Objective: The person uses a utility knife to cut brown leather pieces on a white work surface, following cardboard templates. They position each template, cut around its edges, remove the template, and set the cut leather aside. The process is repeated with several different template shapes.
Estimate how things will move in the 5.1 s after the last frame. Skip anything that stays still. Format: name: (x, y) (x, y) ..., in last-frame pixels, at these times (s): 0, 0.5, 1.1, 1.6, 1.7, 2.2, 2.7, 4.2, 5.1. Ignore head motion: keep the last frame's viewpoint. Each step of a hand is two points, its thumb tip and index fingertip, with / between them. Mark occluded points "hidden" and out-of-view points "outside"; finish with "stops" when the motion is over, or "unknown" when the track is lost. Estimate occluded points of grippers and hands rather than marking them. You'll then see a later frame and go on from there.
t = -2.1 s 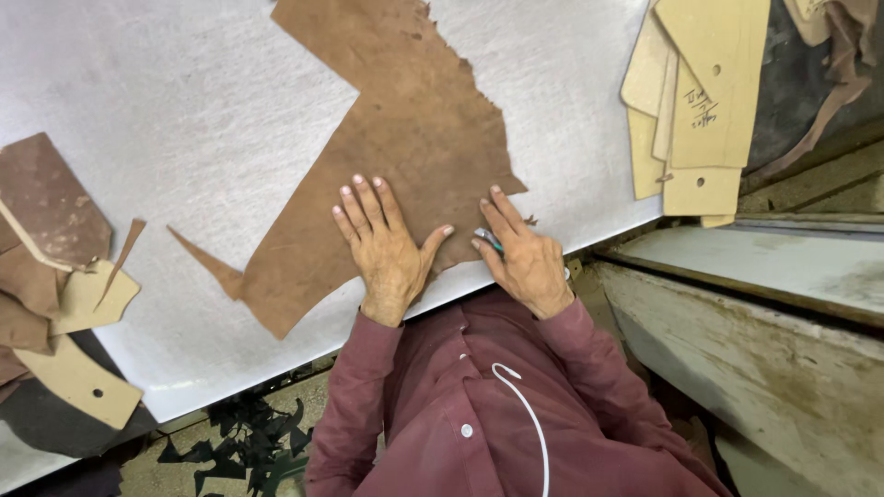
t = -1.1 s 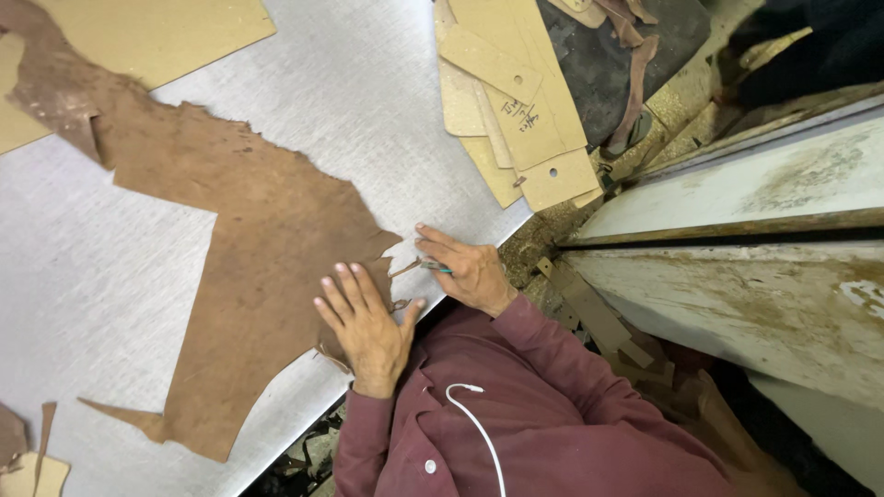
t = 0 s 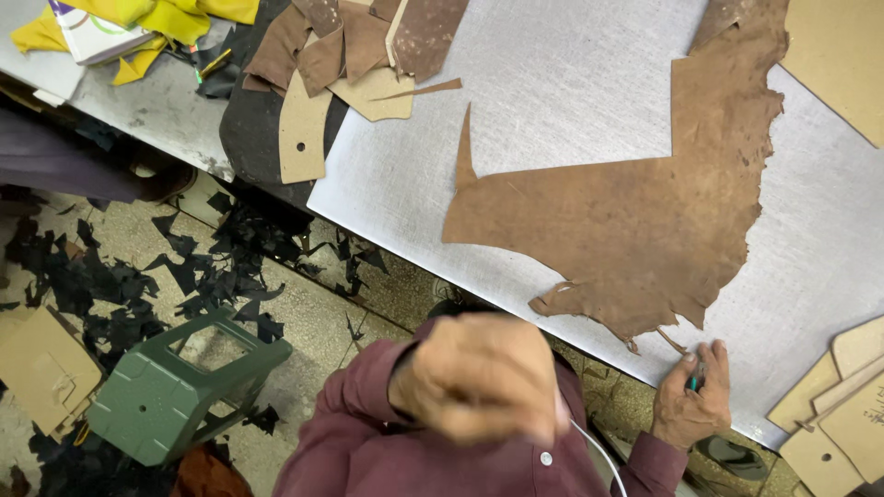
teal utility knife: (695, 380) (691, 383) (682, 385) (683, 389) (682, 389) (685, 392) (648, 361) (652, 222) (597, 312)
triangular cardboard template: (377, 94) (377, 94) (377, 94) (377, 94) (380, 102) (328, 115) (409, 194) (580, 225) (569, 229)
triangular brown leather piece: (363, 44) (363, 44) (363, 44) (354, 46) (349, 44) (327, 57) (399, 142) (396, 155) (396, 155)
left hand: (515, 394)/(524, 388) (361, 117)/(316, 80) (328, 105)/(284, 41) (330, 89)/(281, 25) (316, 80)/(289, 48) (247, 65)/(254, 71) (330, 188)/(332, 163) (492, 252)/(492, 235) (474, 255)/(471, 249)
right hand: (694, 362)/(703, 349) (695, 367)/(703, 354) (689, 372)/(701, 358) (692, 371)/(702, 359) (693, 370)/(702, 359) (695, 374)/(704, 362) (631, 332)/(648, 316) (638, 211)/(644, 197) (599, 310)/(602, 277)

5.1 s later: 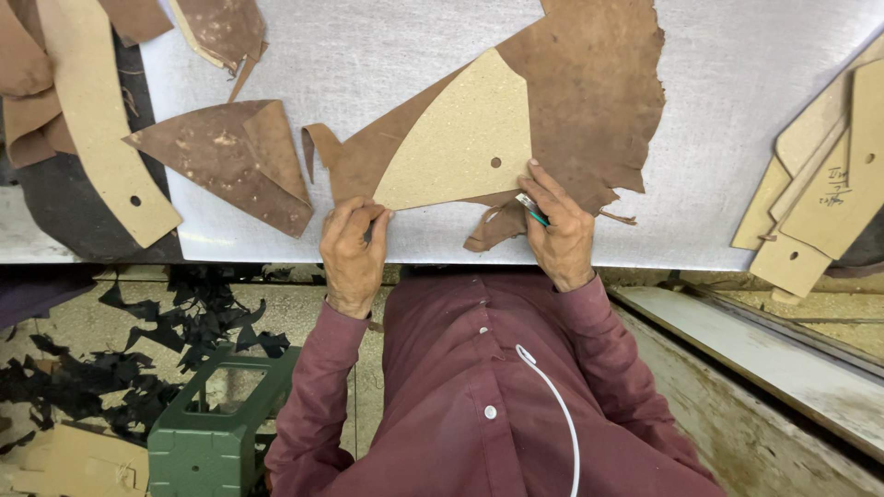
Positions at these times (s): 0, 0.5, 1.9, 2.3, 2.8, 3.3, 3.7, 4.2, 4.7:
teal utility knife: (535, 213) (537, 221) (516, 227) (523, 236) (641, 229) (541, 220) (543, 224) (535, 221) hidden
triangular cardboard template: (467, 142) (467, 143) (456, 140) (445, 137) (454, 139) (470, 145) stops
left hand: (388, 214)/(380, 210) (377, 202)/(375, 189) (366, 200)/(365, 190) (357, 196)/(355, 187) (336, 190)/(336, 180) (373, 205)/(375, 194) (370, 211)/(374, 201) (364, 210)/(368, 200) (372, 180)/(394, 165)
right hand: (536, 209)/(524, 175) (531, 212)/(522, 186) (532, 226)/(519, 174) (530, 237)/(531, 186) (629, 225)/(641, 205) (531, 200)/(538, 189) (532, 207)/(538, 197) (524, 204)/(532, 198) (493, 228)/(489, 209)

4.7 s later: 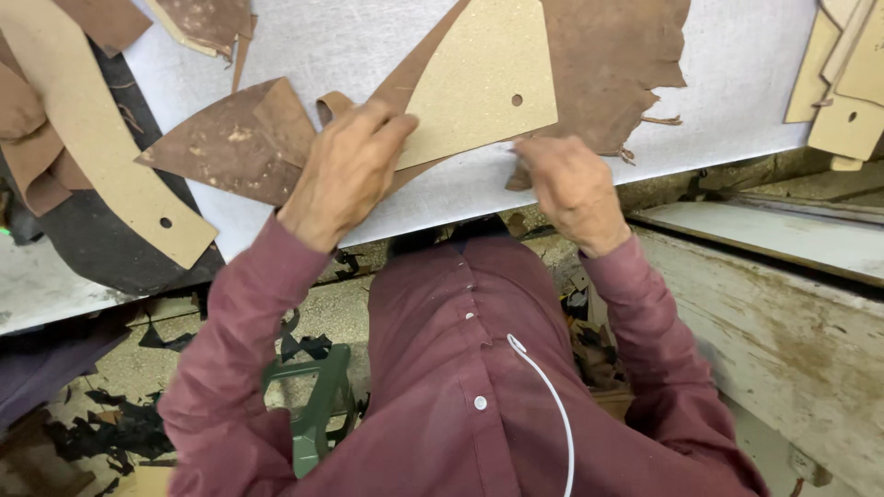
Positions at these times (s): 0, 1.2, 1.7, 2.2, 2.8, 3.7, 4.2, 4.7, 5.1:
teal utility knife: hidden (622, 98) outside (543, 24) (544, 71) (448, 76) (444, 72) outside (542, 136)
triangular cardboard template: (483, 83) (490, 68) (491, 81) (497, 76) (497, 80) (497, 41) (501, 39) (479, 65) (473, 73)
thin forked leather scrap: hidden hidden hidden hidden hidden hidden hidden (375, 135) (370, 101)
left hand: (392, 141)/(413, 118) (436, 119)/(480, 66) (470, 121)/(486, 34) (476, 142)/(484, 30) (479, 144)/(488, 31) (563, 198)/(517, 127) (567, 204)/(514, 131) (518, 163)/(466, 94) (345, 117)/(341, 105)
right hand: (530, 160)/(523, 140) (604, 97)/(607, 78) (523, 9)/outside (578, 42)/(555, 15) (555, 106)/(556, 77) (438, 135)/(412, 123) (434, 126)/(412, 119) outside (506, 145)/(523, 82)

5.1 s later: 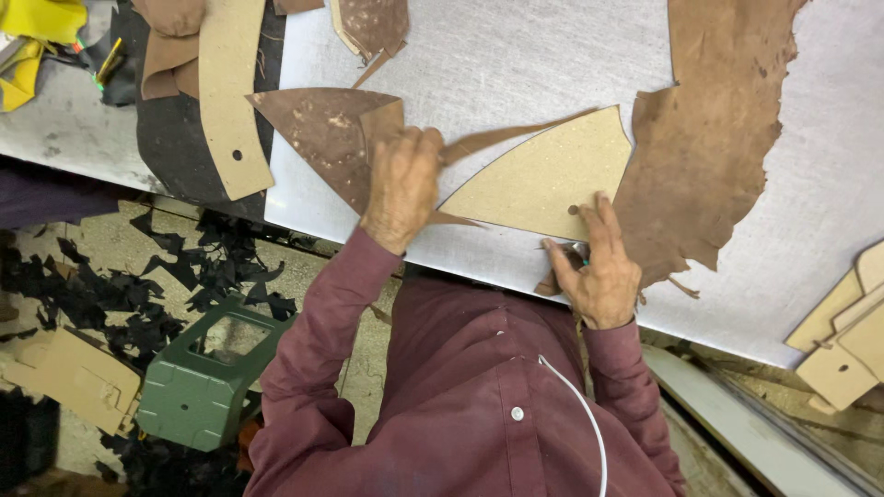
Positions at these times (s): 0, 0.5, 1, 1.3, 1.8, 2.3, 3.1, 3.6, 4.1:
teal utility knife: (581, 254) (613, 230) (604, 223) (627, 267) (613, 287) (633, 181) (681, 192) (521, 252) (593, 189)
triangular cardboard template: (552, 177) (548, 179) (511, 185) (552, 199) (843, 221) stops
triangular brown leather piece: (331, 131) (331, 131) (316, 148) (324, 151) (553, 287) (560, 194) (594, 169) (599, 144) (586, 142)
triangular brown leather piece: hidden hidden (624, 169) (624, 169) (624, 169) (624, 169) (559, 206) (589, 188) (553, 194)
thin forked leather scrap: (456, 149) (487, 112) (537, 138) (511, 199) (821, 280) stops
left hand: (429, 150)/(431, 140) (459, 111)/(463, 95) (346, 153)/(293, 142) (337, 169)/(312, 155) (556, 277)/(570, 255) (506, 208)/(496, 168) (469, 180)/(457, 172) (482, 174)/(486, 156) (488, 183)/(499, 169)
right hand: (548, 243)/(589, 204) (570, 220)/(636, 191) (551, 212)/(599, 197) (593, 253)/(614, 246) (568, 294)/(604, 240) (607, 173)/(623, 165) (671, 164)/(685, 156) (531, 238)/(538, 208) (584, 179)/(598, 172)

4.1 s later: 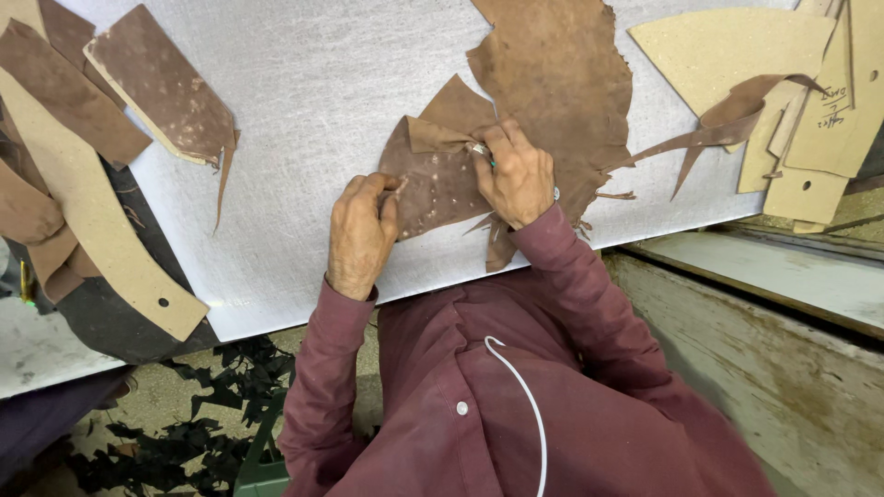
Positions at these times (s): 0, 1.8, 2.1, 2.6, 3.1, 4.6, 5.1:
teal utility knife: (483, 152) (476, 133) (467, 131) (612, 206) (630, 214) (542, 186) (688, 175)
large brown leather hide: (559, 76) (559, 76) (559, 76) (559, 76) (502, 65) (417, 219) (498, 241)
triangular brown leather piece: (431, 186) outside outside hidden hidden hidden hidden
left hand: (392, 198)/(393, 180) outside outside (405, 266)/(408, 251) (509, 256)/(486, 215) (347, 311)/(330, 306) (299, 323)/(305, 327)
right hand: (470, 148)/(479, 134) (439, 127)/(461, 138) (434, 120)/(457, 128) (594, 185)/(611, 169) (619, 196)/(630, 178) (505, 185)/(522, 199) (664, 164)/(669, 183)

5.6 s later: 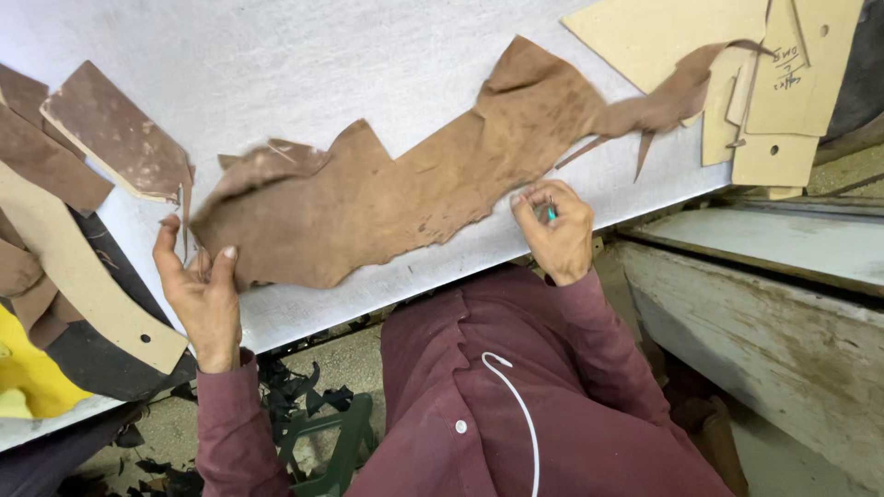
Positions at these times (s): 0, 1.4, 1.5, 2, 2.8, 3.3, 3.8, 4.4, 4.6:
teal utility knife: (550, 213) (621, 145) (600, 155) (599, 150) (504, 240) (580, 270) (669, 229) (630, 293) (621, 284)
large brown leather hide: (407, 193) (453, 171) (433, 176) (437, 178) (444, 180) stops
left hand: (229, 241)/(164, 208) (620, 202)/(587, 124) (542, 211)/(504, 140) (286, 170)/(247, 134) (379, 182)/(304, 143) (548, 211)/(487, 131) (616, 186)/(592, 92) (493, 245)/(430, 196) (527, 291)/(512, 258)
right hand: (525, 190)/(536, 198) (596, 136)/(603, 105) (579, 154)/(588, 109) (581, 156)/(593, 108) (487, 246)/(489, 195) (565, 270)/(549, 269) (651, 226)/(648, 213) (610, 304)/(614, 301) (600, 296)/(600, 288)

